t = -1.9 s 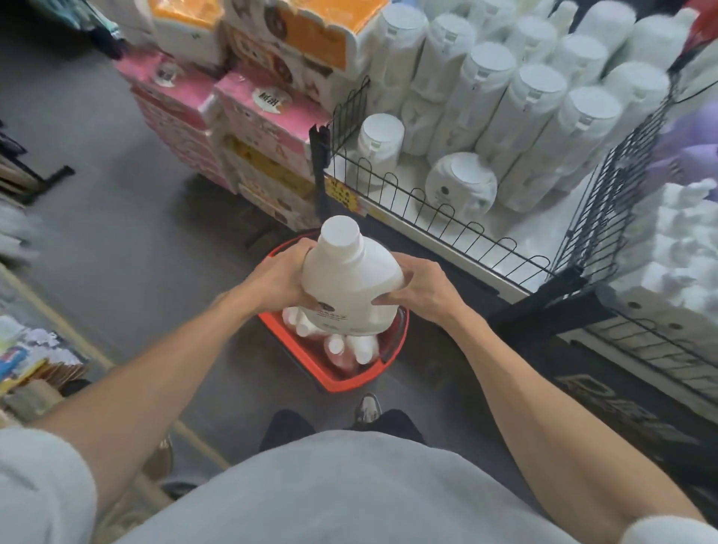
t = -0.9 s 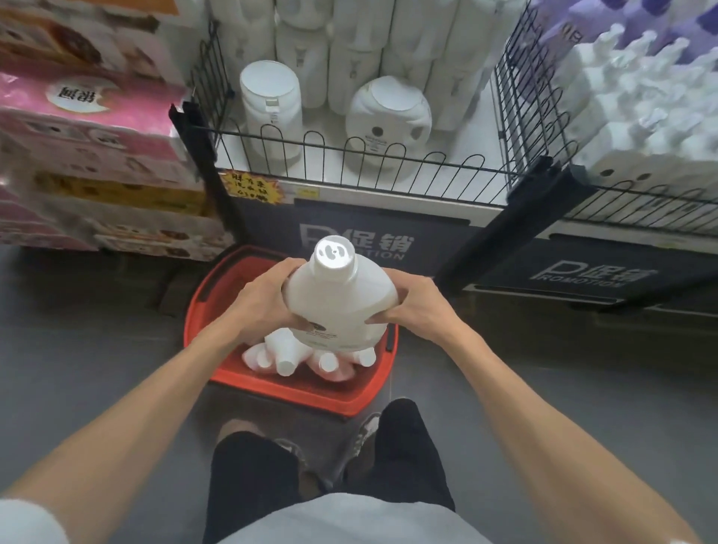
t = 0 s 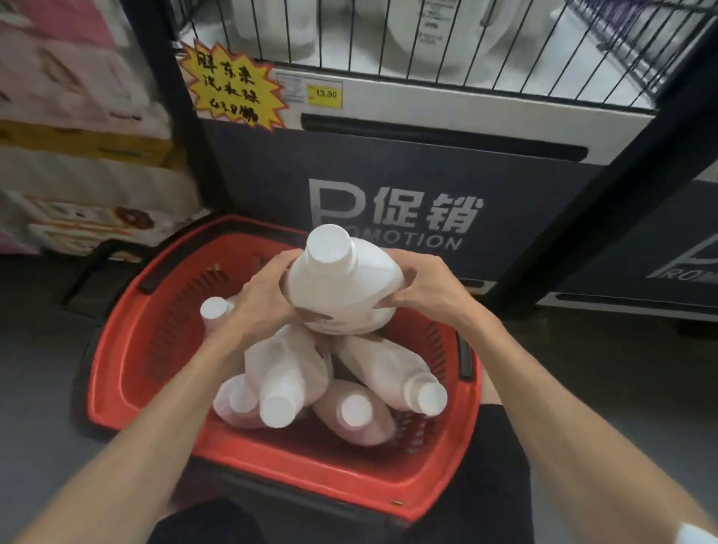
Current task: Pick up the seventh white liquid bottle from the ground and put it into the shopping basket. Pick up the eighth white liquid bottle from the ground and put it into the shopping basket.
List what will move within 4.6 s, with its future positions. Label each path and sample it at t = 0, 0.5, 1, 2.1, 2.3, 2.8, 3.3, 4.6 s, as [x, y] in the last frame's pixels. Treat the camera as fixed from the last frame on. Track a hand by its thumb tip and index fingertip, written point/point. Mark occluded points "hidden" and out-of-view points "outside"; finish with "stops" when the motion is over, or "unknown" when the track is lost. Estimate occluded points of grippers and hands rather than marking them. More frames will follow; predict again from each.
white detergent bottle: [342, 284] [356, 286] [357, 281] [351, 283] [351, 281] [342, 260] [342, 260] hidden
left hand: [326, 315]/[313, 254] [337, 316]/[339, 253] [332, 307]/[338, 252] [321, 305]/[332, 256] [319, 305]/[329, 257] [298, 238]/[294, 204] outside unknown
right hand: [373, 306]/[365, 254] [384, 307]/[382, 261] [392, 292]/[391, 259] [387, 291]/[384, 265] [385, 291]/[382, 266] [445, 251]/[445, 228] outside unknown

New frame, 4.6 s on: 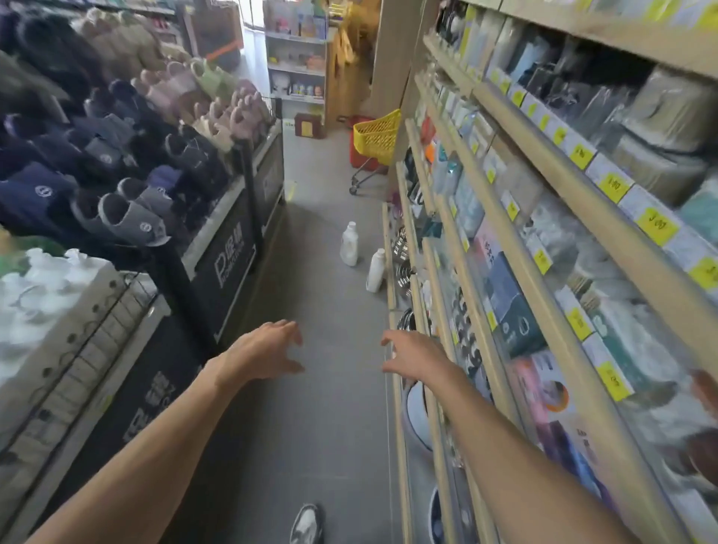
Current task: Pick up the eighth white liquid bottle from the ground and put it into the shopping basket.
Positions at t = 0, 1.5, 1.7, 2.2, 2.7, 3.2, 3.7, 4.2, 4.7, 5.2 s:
white detergent bottle: [350, 246] [350, 246] [350, 246] [350, 246] [350, 246] [350, 246] [350, 246] [349, 246] [349, 247] [354, 216]
left hand: [304, 369]/[299, 343] [331, 147]/[328, 138] [325, 140]/[324, 132] [329, 126]/[330, 120] [342, 121]/[345, 117] [343, 148]/[350, 147] [342, 212]/[349, 210] [340, 237]/[352, 235] [341, 241]/[349, 236] [346, 209]/[355, 206]
right hand: [380, 367]/[384, 344] [360, 152]/[364, 151] [355, 147]/[361, 145] [362, 141]/[367, 141] [367, 139]/[373, 140] [366, 158]/[372, 159] [361, 215]/[367, 215] [349, 244]/[357, 245] [346, 242]/[358, 241] [351, 208]/[364, 206]

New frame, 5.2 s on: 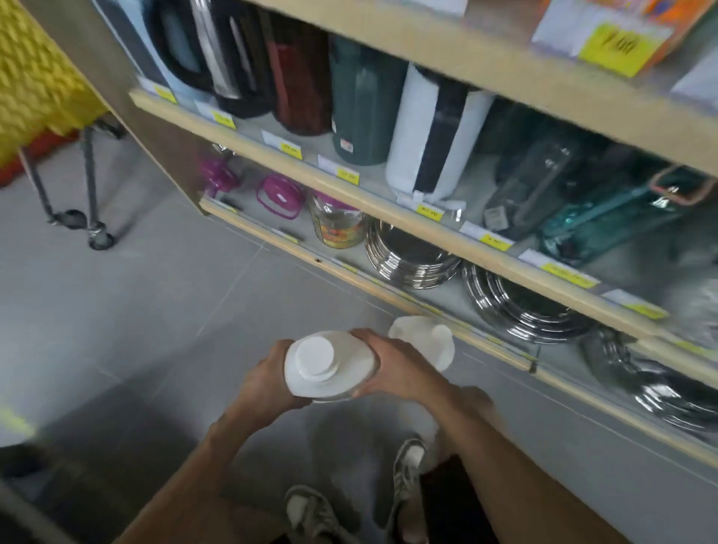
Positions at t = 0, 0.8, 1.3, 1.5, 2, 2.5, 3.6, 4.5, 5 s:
white detergent bottle: [329, 365] outside hidden hidden hidden hidden hidden hidden hidden

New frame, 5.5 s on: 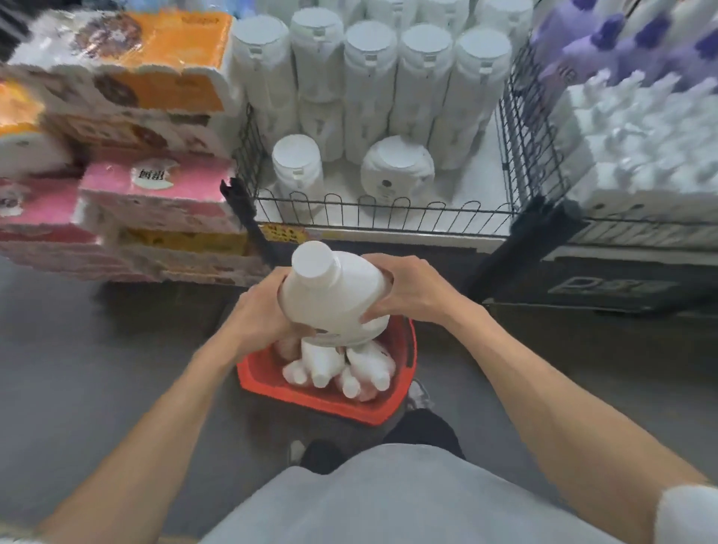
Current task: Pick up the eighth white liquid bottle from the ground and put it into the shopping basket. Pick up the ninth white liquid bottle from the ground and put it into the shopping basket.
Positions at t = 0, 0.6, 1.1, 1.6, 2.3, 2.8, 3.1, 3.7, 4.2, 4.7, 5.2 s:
white detergent bottle: [333, 296] [329, 293] [360, 305] [368, 311] [372, 323] [365, 337] [376, 336] [383, 332] [388, 320] stops
left hand: [324, 328]/[306, 268] [270, 341]/[283, 267] [325, 348]/[331, 290] [347, 342]/[351, 297] [352, 360]/[356, 324] [345, 371]/[345, 336] [352, 372]/[354, 340] [360, 371]/[367, 337] [369, 345]/[377, 319] [370, 325]/[367, 311] [370, 323]/[364, 303]
right hand: [363, 319]/[353, 262] [318, 348]/[331, 275] [364, 346]/[370, 292] [375, 340]/[379, 299] [381, 355]/[382, 327] [366, 365]/[371, 332] [379, 366]/[385, 334] [384, 364]/[395, 333] [391, 342]/[404, 320] [385, 316]/[394, 315] [386, 313]/[395, 310]

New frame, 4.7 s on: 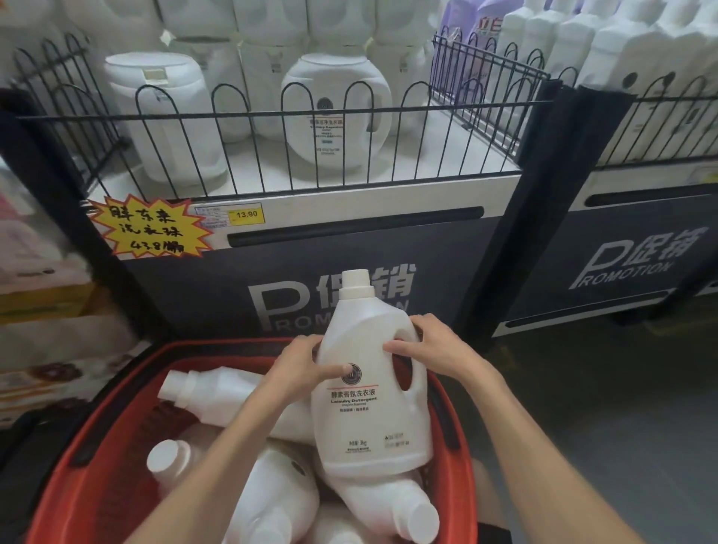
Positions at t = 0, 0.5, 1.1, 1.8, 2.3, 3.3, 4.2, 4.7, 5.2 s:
white detergent bottle: [369, 381] [370, 381] [377, 397] [377, 397] hidden hidden hidden hidden hidden
left hand: [357, 371]/[343, 351] [355, 368]/[333, 343] [383, 270]/[381, 220] unknown
right hand: [381, 346]/[395, 344] [381, 343]/[395, 333] [446, 294]/[440, 257] unknown

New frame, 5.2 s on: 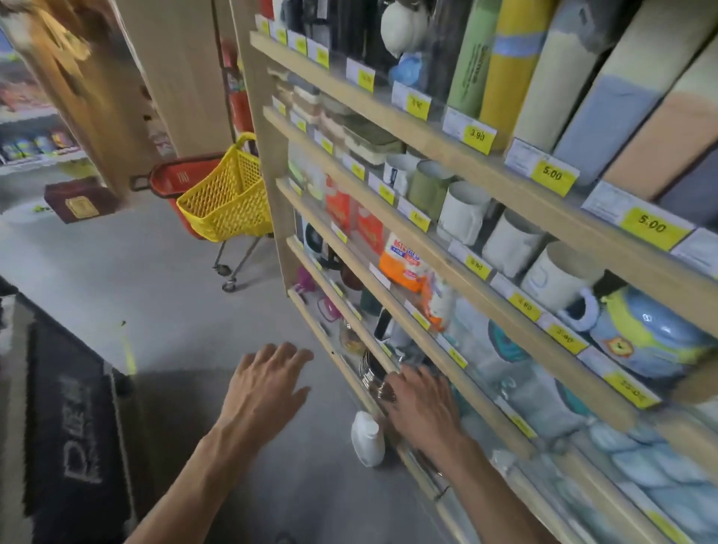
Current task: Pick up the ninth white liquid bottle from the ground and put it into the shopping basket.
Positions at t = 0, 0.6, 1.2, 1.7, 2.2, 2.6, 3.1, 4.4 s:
white detergent bottle: [367, 439] [367, 439] [367, 439] [368, 440] [360, 440] [359, 442] [359, 413] outside
left hand: [309, 392]/[308, 355] [316, 399]/[327, 379] [348, 418]/[358, 408] [356, 435]/[366, 411] [351, 449]/[354, 423] [350, 452]/[351, 426] [348, 424]/[351, 390] outside
right hand: [388, 413]/[390, 390] [383, 434]/[381, 407] [378, 457]/[380, 440] [362, 482]/[377, 460] [360, 450]/[375, 426] [357, 452]/[371, 428] [362, 426]/[380, 396] outside

